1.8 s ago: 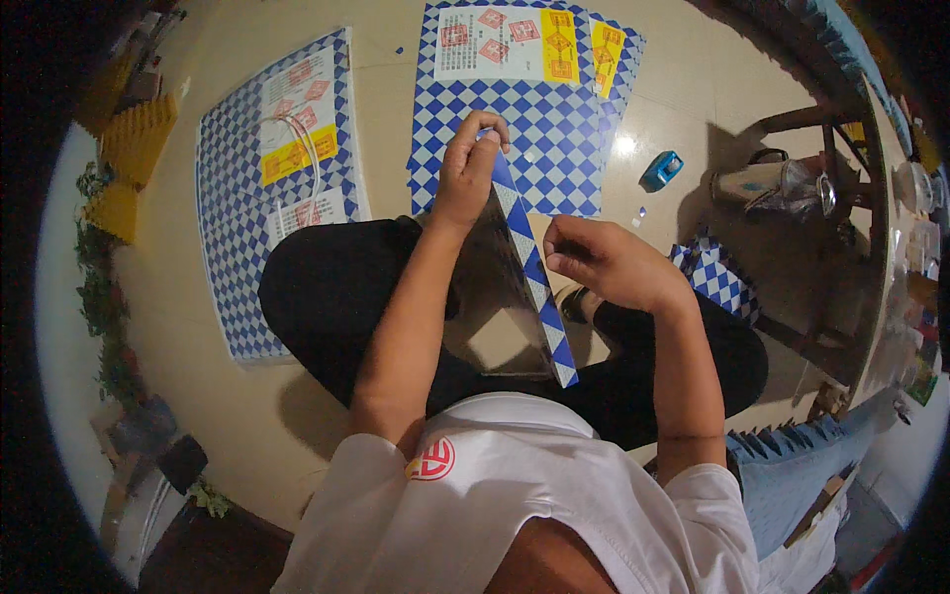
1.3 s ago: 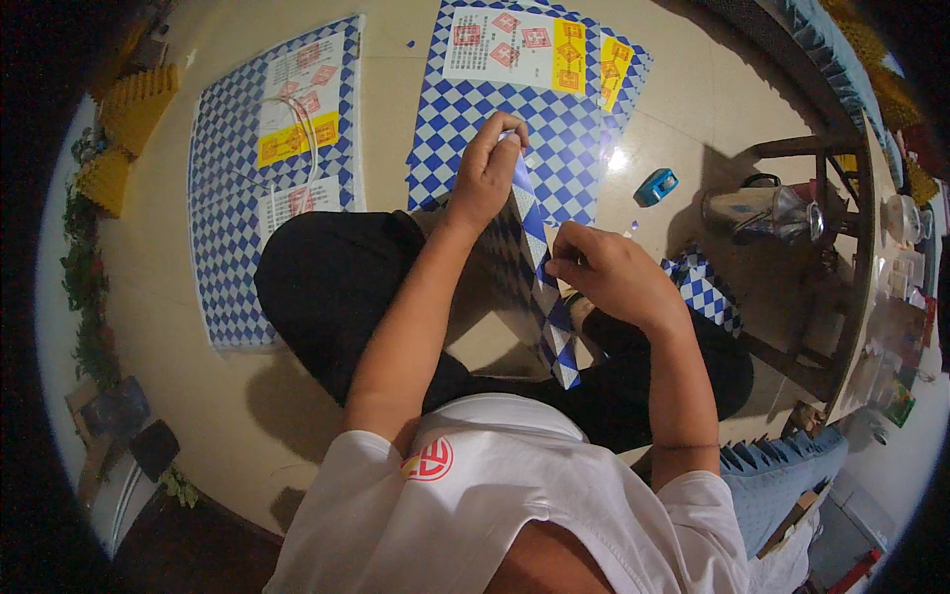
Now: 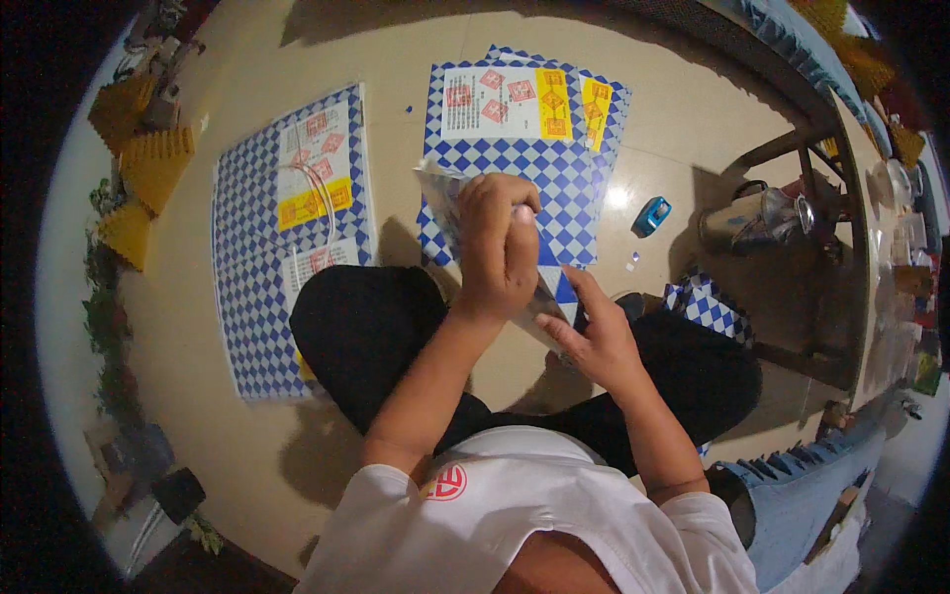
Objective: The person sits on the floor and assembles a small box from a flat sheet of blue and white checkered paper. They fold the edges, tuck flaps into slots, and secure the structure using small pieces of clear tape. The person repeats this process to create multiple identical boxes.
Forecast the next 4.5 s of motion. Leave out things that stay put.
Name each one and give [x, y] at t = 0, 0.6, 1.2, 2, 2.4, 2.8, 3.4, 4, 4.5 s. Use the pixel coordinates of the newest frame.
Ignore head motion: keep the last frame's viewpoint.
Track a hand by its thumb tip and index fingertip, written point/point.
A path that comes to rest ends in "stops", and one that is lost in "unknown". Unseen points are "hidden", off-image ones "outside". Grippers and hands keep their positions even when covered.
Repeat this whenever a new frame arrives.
blue and white checkered paper box: [531, 267] [451, 226] [440, 255] [447, 248] stops
left hand: [526, 211]/[534, 202] [615, 312]/[642, 257] [554, 282]/[567, 252] [554, 275]/[557, 259] stops
right hand: [540, 321]/[557, 272] [567, 295]/[587, 261] [549, 286]/[543, 254] [560, 276]/[561, 273] [560, 274]/[565, 272] [560, 277]/[571, 272] [560, 281]/[573, 270] [605, 240]/[612, 228] [561, 266]/[558, 259]

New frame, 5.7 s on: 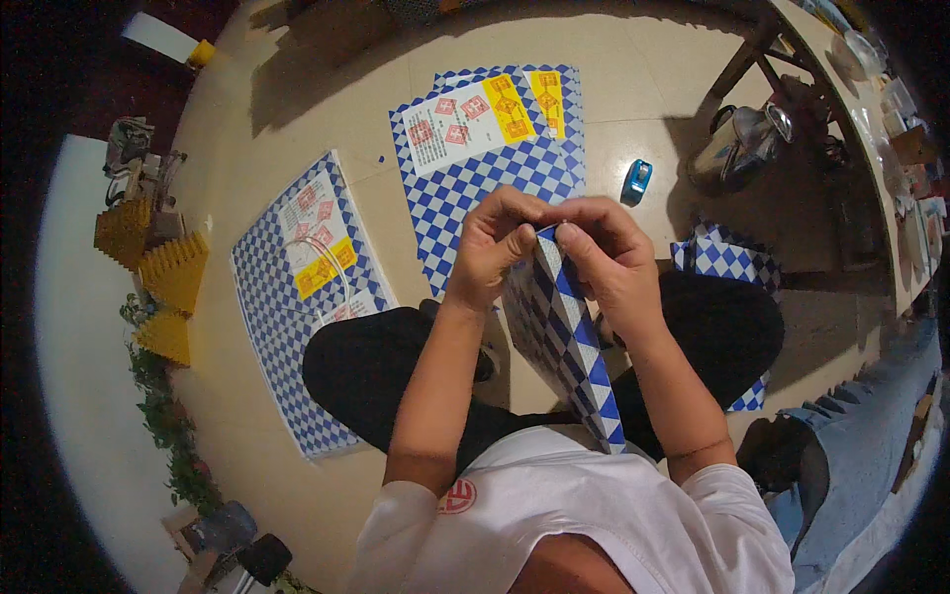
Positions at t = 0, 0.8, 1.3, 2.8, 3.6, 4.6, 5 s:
blue and white checkered paper box: [564, 330] [556, 327] [553, 331] [513, 329] [537, 385] [445, 265] [448, 237]
left hand: [531, 228]/[539, 216] [505, 228]/[514, 219] [499, 232]/[518, 226] [376, 380]/[441, 351] [509, 326]/[508, 315] [564, 251]/[558, 229] [555, 235]/[553, 226]
right hand: [562, 230]/[556, 213] [521, 216]/[520, 222] [518, 226]/[518, 231] [556, 236]/[544, 245] [582, 342]/[528, 272] [552, 255]/[550, 227] [541, 250]/[541, 229]

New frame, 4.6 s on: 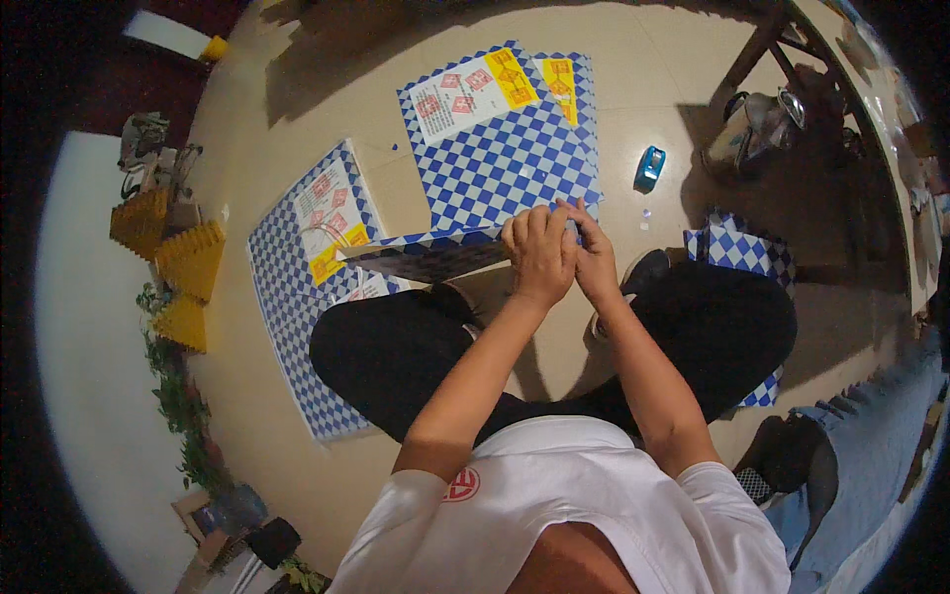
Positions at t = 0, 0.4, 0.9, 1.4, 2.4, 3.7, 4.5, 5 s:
blue and white checkered paper box: [453, 248] [457, 220] [460, 206] [456, 207] [457, 216] [476, 207] [479, 200] [478, 198]
left hand: [570, 233]/[564, 212] [563, 218]/[562, 210] [550, 202]/[548, 200] [547, 215]/[546, 203] [549, 229]/[549, 212] [545, 236]/[545, 219] [545, 232]/[543, 216] [544, 229]/[545, 211]
right hand: [561, 238]/[558, 210] [551, 235]/[550, 214] [555, 223]/[557, 204] [556, 222]/[557, 207] [561, 221]/[556, 215] [651, 181]/[654, 183] [647, 189]/[641, 190] [648, 191]/[655, 196]

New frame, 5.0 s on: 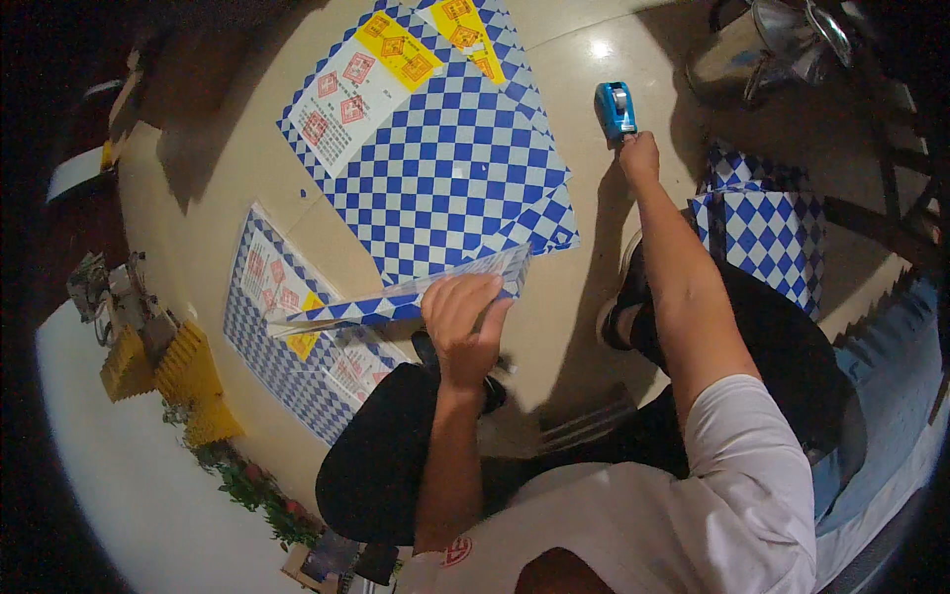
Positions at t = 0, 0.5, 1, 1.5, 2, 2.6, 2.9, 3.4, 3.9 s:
blue and white checkered paper box: [404, 303] [389, 315] [383, 317] [382, 315] [381, 315] [386, 311] [383, 307] [379, 318] [429, 347]
left hand: [504, 301]/[497, 283] [508, 294]/[497, 281] [513, 289]/[499, 276] [514, 287]/[499, 274] [515, 287]/[498, 273] [515, 286]/[499, 273] [517, 284]/[501, 270] [499, 287]/[474, 261] [328, 340]/[306, 364]
right hand: [623, 134]/[633, 136] [571, 167]/[573, 167] [517, 276]/[526, 268] [526, 268]/[530, 254] [523, 268]/[534, 249] [528, 268]/[513, 246] [528, 261]/[518, 247] [510, 296]/[485, 256] [571, 343]/[554, 325]

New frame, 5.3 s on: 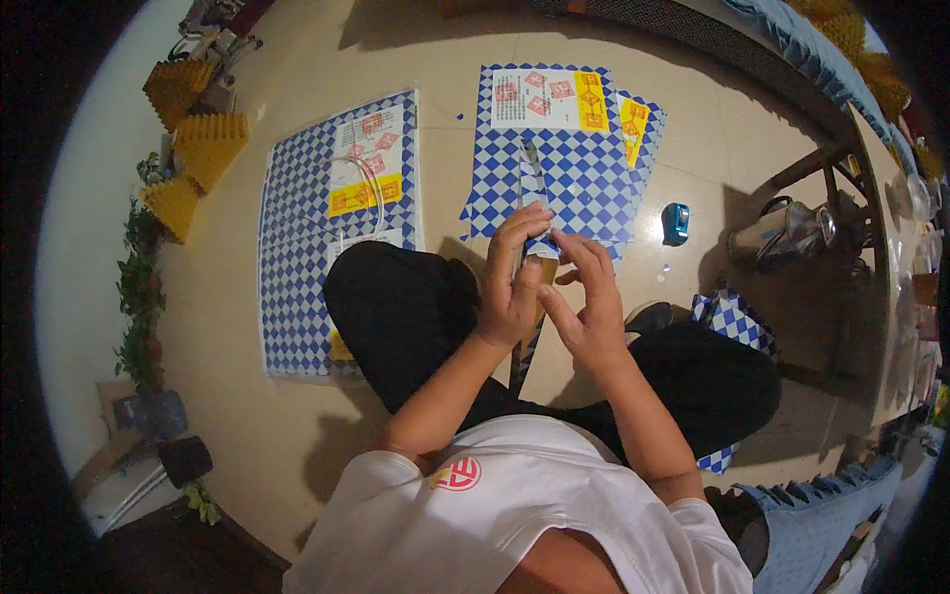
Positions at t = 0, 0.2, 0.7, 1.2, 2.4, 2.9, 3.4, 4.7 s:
blue and white checkered paper box: [537, 270] [534, 273] [540, 284] [538, 293] [543, 285] [547, 288] [543, 287] [535, 280]
left hand: [533, 258]/[544, 224] [525, 257]/[535, 219] [535, 257]/[547, 228] [530, 251]/[542, 231] [563, 244]/[569, 233] [560, 248]/[569, 228] [550, 245]/[573, 222] [534, 248]/[546, 198]
right hand: [543, 288]/[560, 232] [538, 283]/[549, 234] [553, 260]/[565, 243] [553, 260]/[568, 246] [568, 258]/[577, 239] [577, 253]/[587, 235] [570, 262]/[571, 240] [545, 250]/[551, 228]

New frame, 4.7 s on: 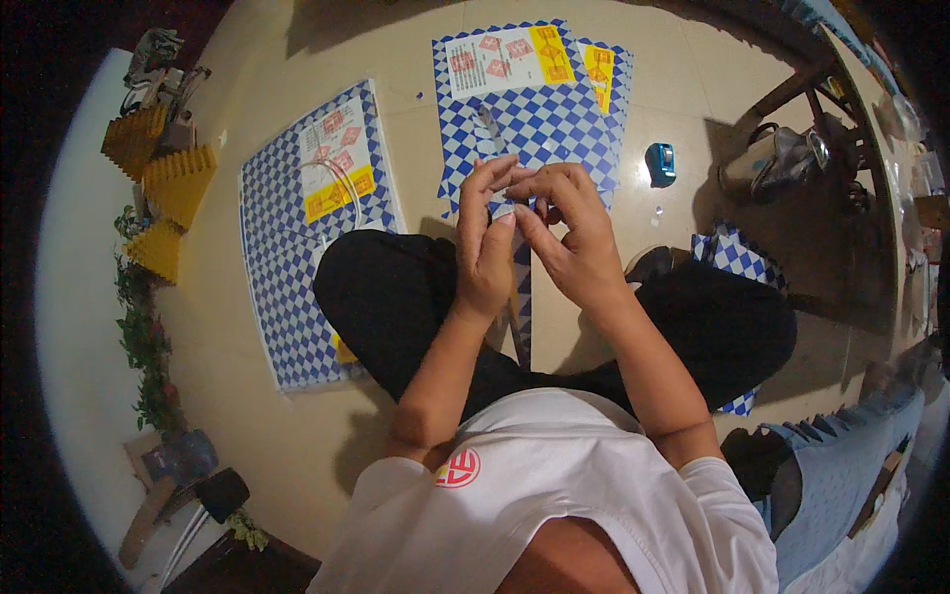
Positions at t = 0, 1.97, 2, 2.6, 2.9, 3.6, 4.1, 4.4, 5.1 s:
blue and white checkered paper box: [514, 249] [539, 237] [539, 237] [538, 235] [550, 236] [538, 230] [528, 220] [524, 222] [530, 202]
left hand: [506, 215]/[509, 159] [466, 190]/[456, 188] [469, 192]/[460, 192] [490, 203]/[489, 200] [546, 246]/[555, 226] [551, 242]/[558, 226] [545, 229]/[548, 213] [528, 232]/[534, 216] [530, 228]/[525, 217]
right hand: [518, 215]/[521, 190] [571, 252]/[579, 247] [571, 250]/[579, 246] [573, 248]/[574, 240] [571, 243]/[573, 235] [638, 261]/[628, 259] [626, 251]/[624, 254] [638, 229]/[630, 230] [668, 184]/[669, 185]

